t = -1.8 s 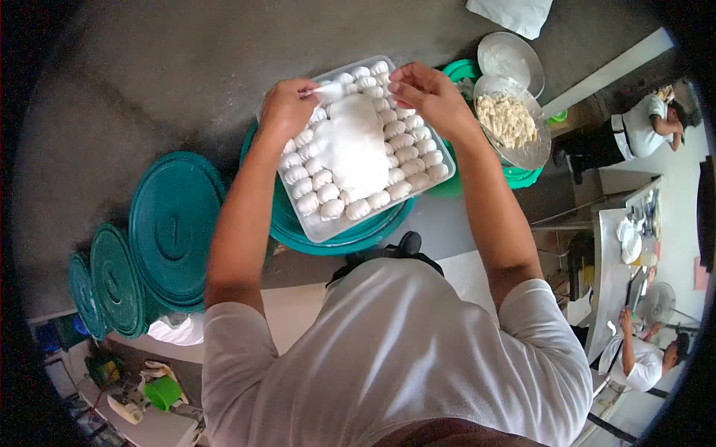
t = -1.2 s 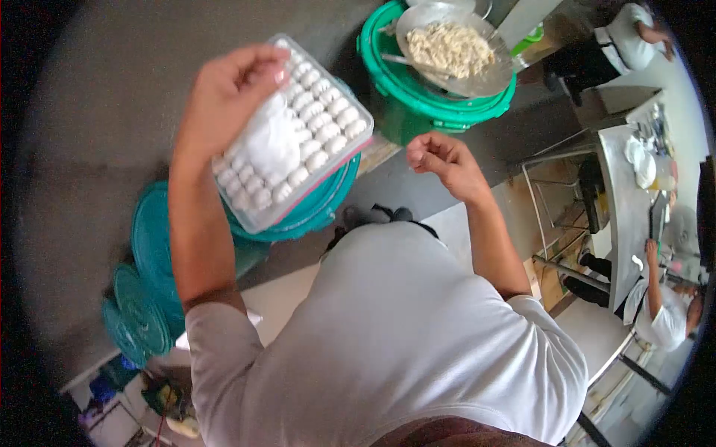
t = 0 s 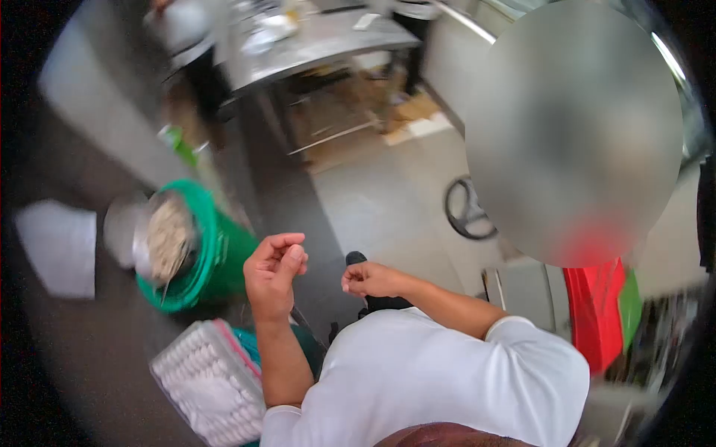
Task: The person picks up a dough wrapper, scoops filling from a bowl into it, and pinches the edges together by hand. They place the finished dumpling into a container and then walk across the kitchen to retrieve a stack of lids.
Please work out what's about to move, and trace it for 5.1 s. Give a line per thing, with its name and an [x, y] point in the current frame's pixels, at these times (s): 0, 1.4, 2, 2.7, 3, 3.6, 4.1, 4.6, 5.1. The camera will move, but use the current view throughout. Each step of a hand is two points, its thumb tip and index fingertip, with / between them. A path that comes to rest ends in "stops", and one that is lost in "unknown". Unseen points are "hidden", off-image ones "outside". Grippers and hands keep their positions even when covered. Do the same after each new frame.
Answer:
left hand: [297, 245]/[298, 235] [562, 391]/[563, 386] [554, 411]/[554, 411] [573, 421]/[573, 416] [582, 413]/[580, 411] [612, 419]/[612, 417] [657, 356]/[657, 353] [670, 304]/[670, 302] [675, 248]/[674, 246]
right hand: [344, 282]/[344, 284] [541, 381]/[542, 374] [543, 397]/[546, 390] [568, 417]/[566, 414] [566, 418]/[564, 418] [594, 418]/[592, 417] [645, 357]/[647, 350] [665, 306]/[664, 302] [669, 251]/[667, 249]

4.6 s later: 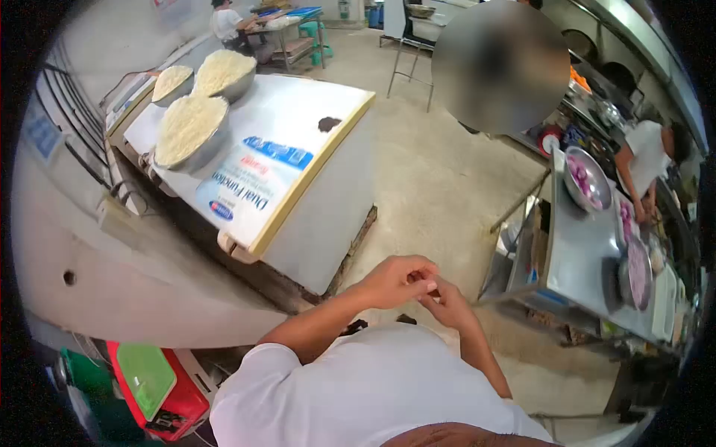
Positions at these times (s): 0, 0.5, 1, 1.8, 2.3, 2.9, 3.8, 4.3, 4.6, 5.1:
left hand: [431, 282]/[435, 271] [423, 102]/[423, 101] [402, 48]/[400, 48] [365, 11]/[365, 11] [350, 6]/[349, 6] outside outside outside outside outside
right hand: [418, 293]/[416, 278] [422, 123]/[418, 124] [406, 58]/[402, 61] [367, 19]/[366, 21] [355, 7]/[354, 7] [359, 2]/[359, 3] outside outside outside outside

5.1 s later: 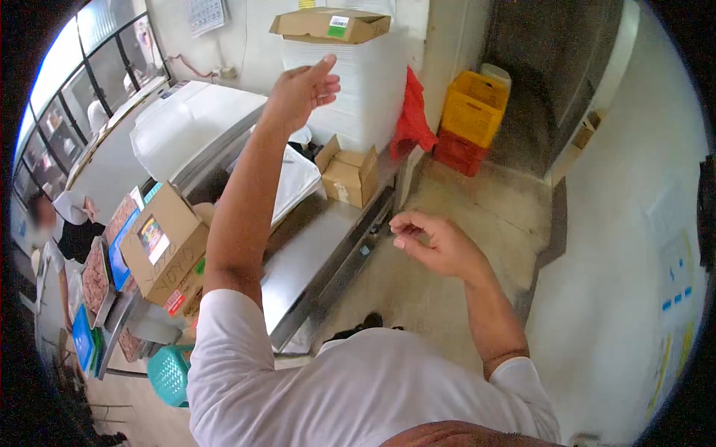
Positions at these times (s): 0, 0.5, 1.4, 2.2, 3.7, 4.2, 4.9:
flat cardboard box with green label: [330, 25] [336, 29] hidden [260, 189] [319, 106] stops
stack of translucent plastic lids: hidden hidden hidden hidden [359, 29] [359, 28] [320, 65]
left hand: [329, 57]/[332, 71] [337, 27]/[328, 8] [211, 37]/[207, 51] [244, 199]/[239, 202] [358, 67]/[360, 57] [355, 62]/[359, 54] [325, 21]/[323, 34]
right hand: [400, 241]/[397, 225] [414, 128]/[407, 119] [420, 88]/[411, 86] [388, 44]/[383, 33] [374, 42]/[369, 36] [372, 38]/[370, 34] outside

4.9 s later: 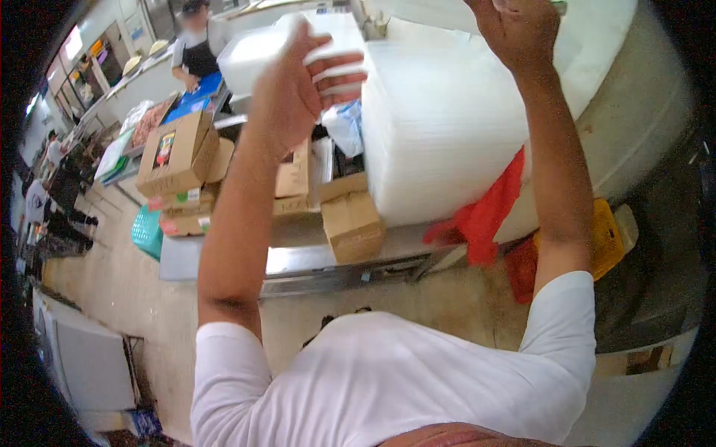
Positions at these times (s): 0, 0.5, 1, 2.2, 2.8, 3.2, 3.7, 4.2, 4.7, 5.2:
flat cardboard box with green label: [292, 179] [292, 179] [254, 175] [232, 111] [441, 69] [389, 78] [73, 250] hidden hidden hidden
stack of translucent plastic lids: [274, 102] [172, 165] [100, 247] [97, 249] [107, 285] [101, 311] [86, 309] [78, 288] [70, 243] [71, 198]
left hand: [302, 28]/[345, 43] [100, 175]/[112, 150] [84, 315]/[86, 295] [86, 319]/[91, 297] [98, 351]/[98, 327] [99, 370]/[98, 350] [87, 347]/[89, 335] [75, 321]/[79, 315] [62, 263]/[66, 260] [66, 216]/[66, 213]
right hand: outside [301, 122]/[302, 113] [282, 173]/[285, 188] [332, 67]/[333, 75] [528, 52]/[514, 71] [484, 97]/[485, 115] [130, 278]/[133, 281] [85, 262]/[88, 260] [79, 227]/[82, 226] [79, 183]/[81, 182]

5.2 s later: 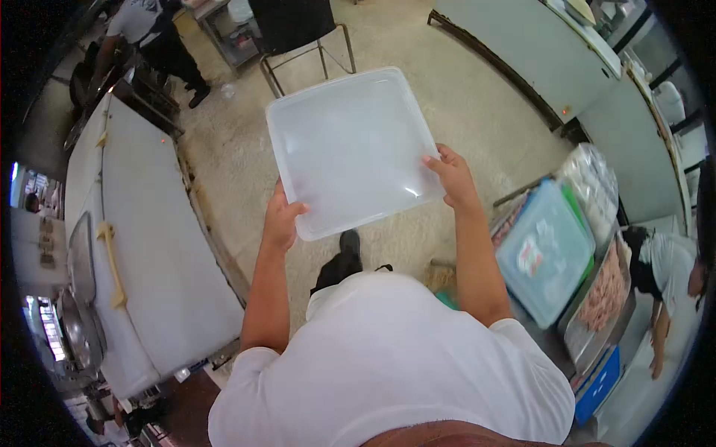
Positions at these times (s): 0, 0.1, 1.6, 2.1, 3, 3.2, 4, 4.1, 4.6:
stack of translucent plastic lids: [354, 152] [359, 125] outside outside outside outside outside outside outside
left hand: [304, 206]/[300, 167] [313, 172]/[310, 137] outside outside outside outside outside outside outside
right hand: [424, 156]/[424, 144] [427, 131]/[427, 121] outside outside outside outside outside outside outside

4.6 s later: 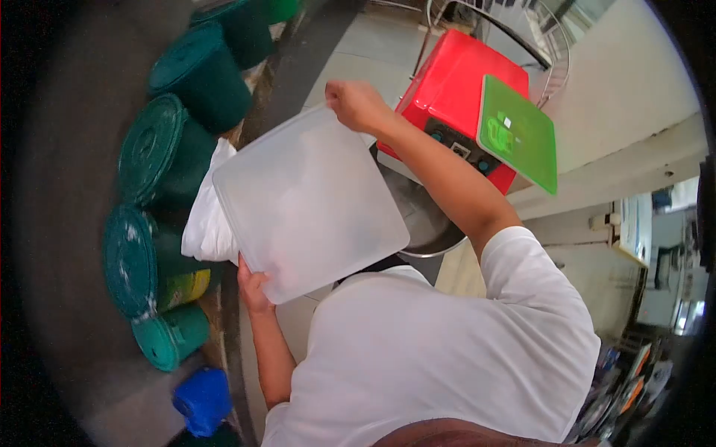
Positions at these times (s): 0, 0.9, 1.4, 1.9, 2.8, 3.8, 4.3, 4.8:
stack of translucent plastic lids: [310, 203] [300, 59] [299, 17] outside outside outside outside outside
left hand: [267, 274]/[255, 237] [242, 80]/[254, 55] [256, 25]/[264, 22] [260, 7]/[264, 5] outside outside outside outside
right hand: [337, 104]/[334, 101] [366, 28]/[374, 28] outside outside outside outside outside outside

